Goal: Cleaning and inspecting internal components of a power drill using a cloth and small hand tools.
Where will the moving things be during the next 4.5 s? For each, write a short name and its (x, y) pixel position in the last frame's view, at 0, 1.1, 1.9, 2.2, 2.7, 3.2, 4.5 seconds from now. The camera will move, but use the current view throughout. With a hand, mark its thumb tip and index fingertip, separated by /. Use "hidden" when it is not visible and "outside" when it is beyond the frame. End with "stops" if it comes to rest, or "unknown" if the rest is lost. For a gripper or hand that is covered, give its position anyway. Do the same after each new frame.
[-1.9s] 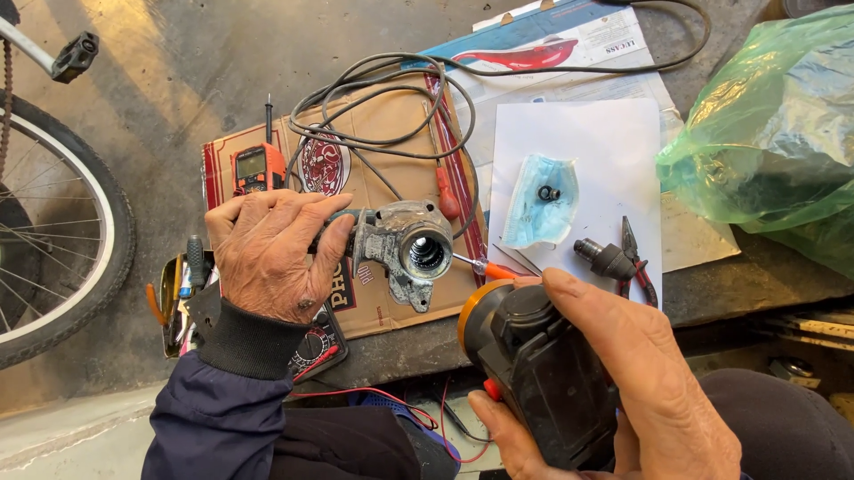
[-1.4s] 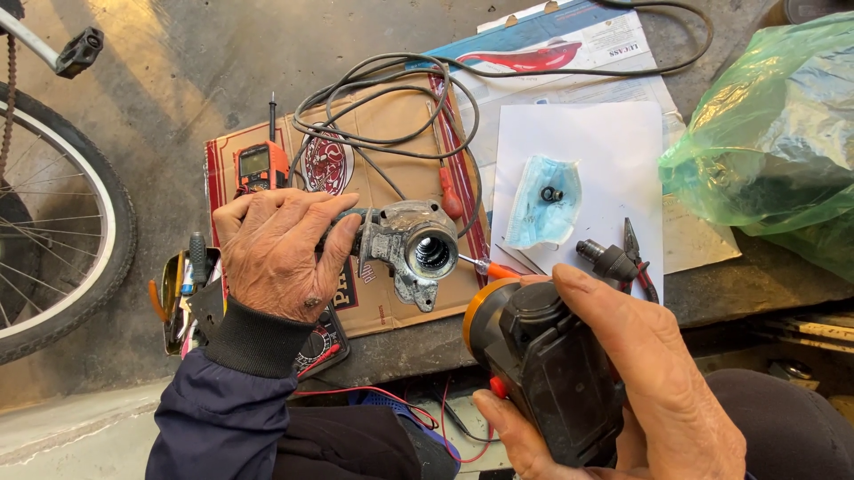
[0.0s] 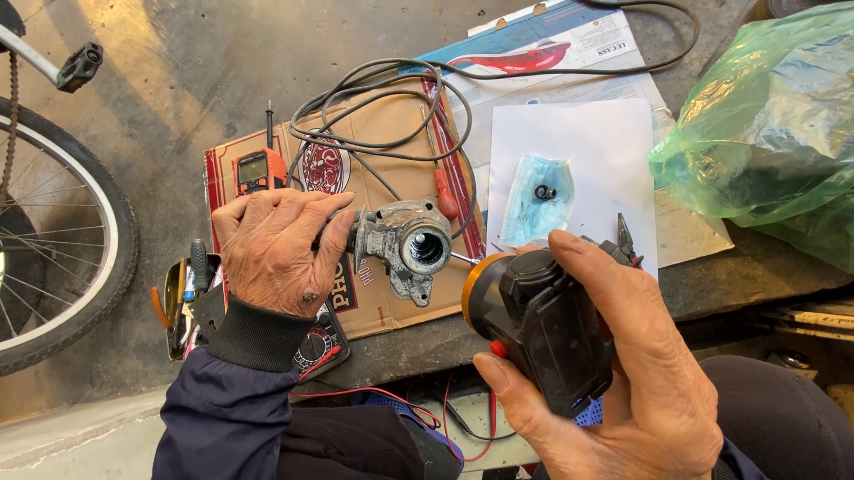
blue-grey power drill: (396, 244) (394, 244) (387, 251) (390, 251) (385, 251) (381, 252) (393, 246)
black headlamp with orange rim: (540, 324) (541, 335) (787, 232) (764, 229) (751, 223) (732, 222) (558, 367)
right hand: (482, 376)/(567, 240) (487, 386)/(572, 246) (753, 239)/(821, 179) (737, 238)/(849, 149) (724, 230)/(756, 189) (702, 227)/(735, 188) (512, 420)/(589, 302)

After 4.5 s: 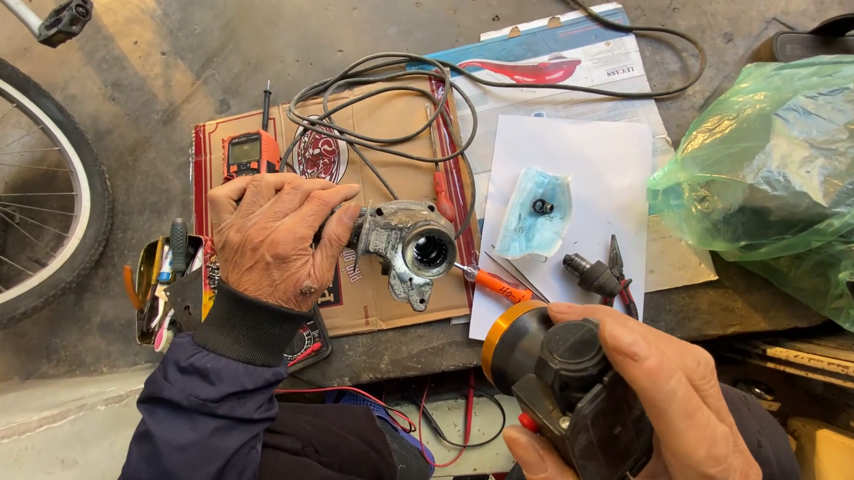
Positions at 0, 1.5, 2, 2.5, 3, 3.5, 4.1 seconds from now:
blue-grey power drill: (399, 244) (367, 248) (378, 232) (371, 236) (372, 236) (375, 241) (374, 246)
black headlamp with orange rim: (567, 383) (656, 173) (624, 181) (632, 180) (633, 180) (629, 187) (629, 187)
left hand: (358, 204)/(353, 186) (336, 192)/(329, 190) (347, 181)/(339, 175) (341, 185)/(333, 181) (340, 185)/(332, 183) (342, 185)/(334, 183) (337, 192)/(332, 189)
right hand: (513, 433)/(609, 321) (632, 185)/(673, 139) (606, 189)/(630, 154) (631, 173)/(639, 157) (624, 183)/(647, 158) (575, 275)/(607, 262) (572, 294)/(597, 273)

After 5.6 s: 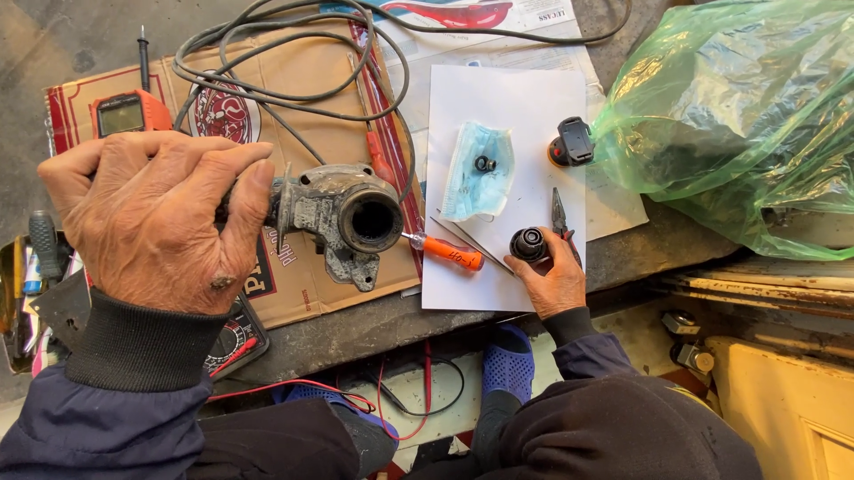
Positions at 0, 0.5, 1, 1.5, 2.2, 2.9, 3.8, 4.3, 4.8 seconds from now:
blue-grey power drill: (331, 216) (333, 213) (340, 215) (343, 218) (343, 221) (343, 217) (327, 248) (330, 243) (322, 244)
black cylindrical drill chuck: (530, 245) (533, 244) (532, 245) (560, 245) (555, 248) (565, 253) hidden hidden hidden
left hand: (269, 156)/(260, 151) (270, 155)/(261, 149) (272, 158)/(267, 147) (276, 169)/(274, 153) (275, 173)/(274, 153) (283, 169)/(280, 153) (266, 170)/(258, 176) (275, 163)/(262, 171) (278, 163)/(265, 175)
right hand: (508, 262)/(534, 232) (507, 265)/(533, 231) (509, 264)/(533, 231) (513, 262)/(538, 230) (512, 261)/(539, 228) (519, 259)/(540, 232) (495, 269)/(496, 172) (441, 283)/(465, 203) (422, 260)/(439, 191)

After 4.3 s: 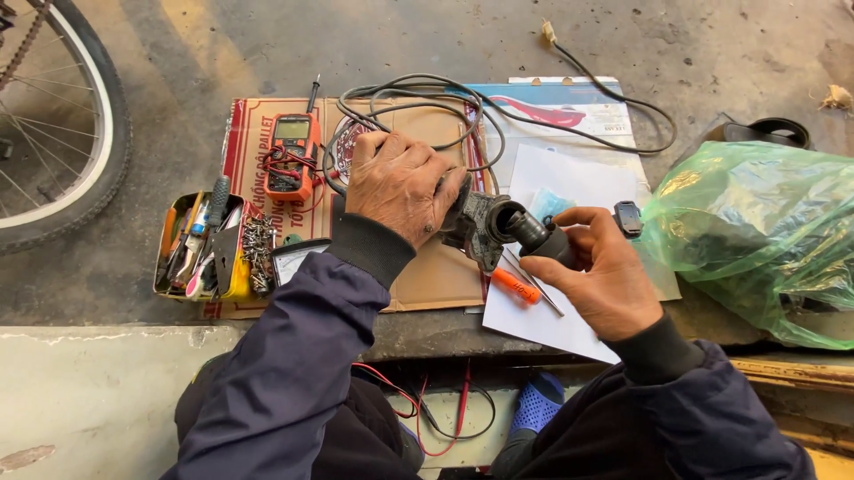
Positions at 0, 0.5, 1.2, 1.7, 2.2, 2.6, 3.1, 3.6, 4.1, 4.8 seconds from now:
blue-grey power drill: (474, 223) (465, 224) (458, 226) (460, 218) (460, 215) (457, 210) (461, 211) (471, 207) (461, 203) (452, 204)
black cylindrical drill chuck: (540, 239) (528, 229) (507, 221) (514, 205) (523, 207) (519, 197) (519, 196) (513, 194) (514, 187) (513, 184)
left hand: (461, 164)/(445, 169) (459, 165)/(442, 173) (465, 155)/(440, 163) (473, 148)/(444, 153) (473, 139)/(443, 148) (470, 135)/(440, 147) (470, 141)/(448, 141) (488, 208)/(482, 147) (466, 180)/(479, 129) (465, 179)/(472, 129)
right hand: (536, 271)/(559, 220) (525, 252)/(544, 208) (511, 239)/(510, 189) (495, 213)/(532, 198) (505, 225)/(528, 182) (497, 211)/(527, 182) (492, 209)/(523, 184) (493, 203)/(526, 187) (492, 215)/(518, 154) (491, 211)/(518, 160)

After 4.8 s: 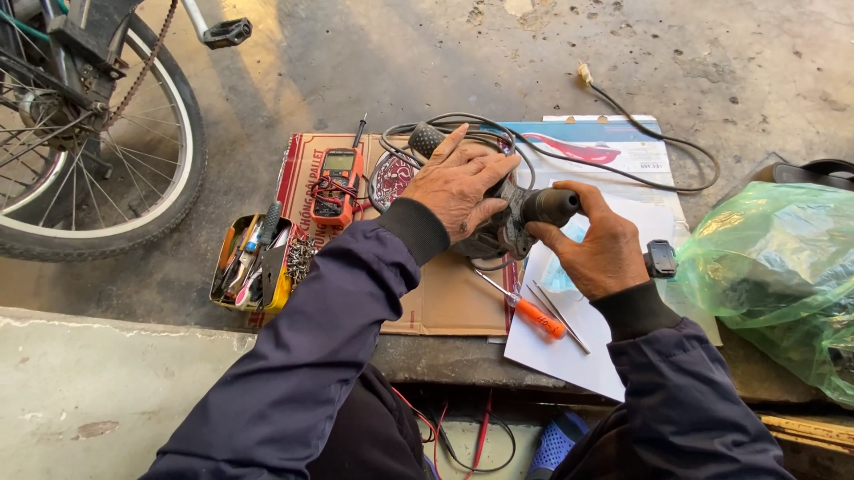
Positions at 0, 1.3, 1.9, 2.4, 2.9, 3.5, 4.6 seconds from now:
blue-grey power drill: (494, 223) (505, 198) (454, 212) (438, 222) (454, 239) (471, 259) (456, 253)
black cylindrical drill chuck: (551, 207) (540, 108) (404, 111) (379, 135) (391, 167) (422, 181) (415, 179)
left hand: (507, 201)/(515, 157) (516, 135)/(502, 110) (395, 196)/(380, 158) (369, 213)/(355, 178) (371, 216)/(365, 197) (391, 226)/(388, 205) (479, 269)/(477, 236)
right hand: (529, 231)/(557, 185) (639, 220)/(670, 181) (516, 278)/(521, 289) (453, 304)/(475, 321) (478, 316)/(471, 335) (456, 344)/(457, 362) (703, 260)/(752, 200)

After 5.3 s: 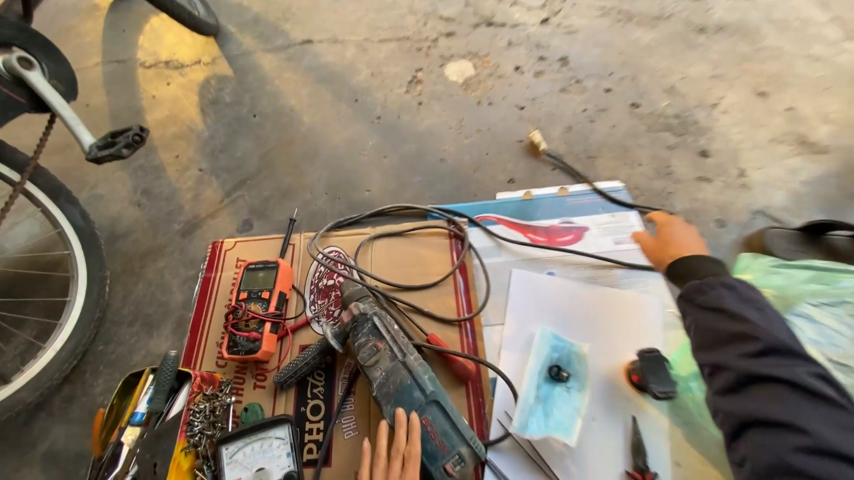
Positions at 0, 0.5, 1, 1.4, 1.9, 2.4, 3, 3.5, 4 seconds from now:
black power cord with white plug: (407, 253) (401, 268) (421, 241) (401, 280) (372, 322) (395, 286) (382, 301) (403, 265) (424, 266)
left hand: (413, 447)/(416, 419) (415, 456)/(418, 435) (452, 468)/(412, 388) (280, 402)/(102, 373) outside outside/(238, 476) (240, 473)/(258, 465) (314, 423)/(322, 421) (342, 436)/(332, 412)
right hand: (637, 238)/(650, 221) (660, 229)/(661, 222) (624, 145)/(618, 149) (489, 283)/(501, 281) (433, 441)/(407, 405) outside outside (569, 320)/(578, 293) (655, 393)/(647, 384)

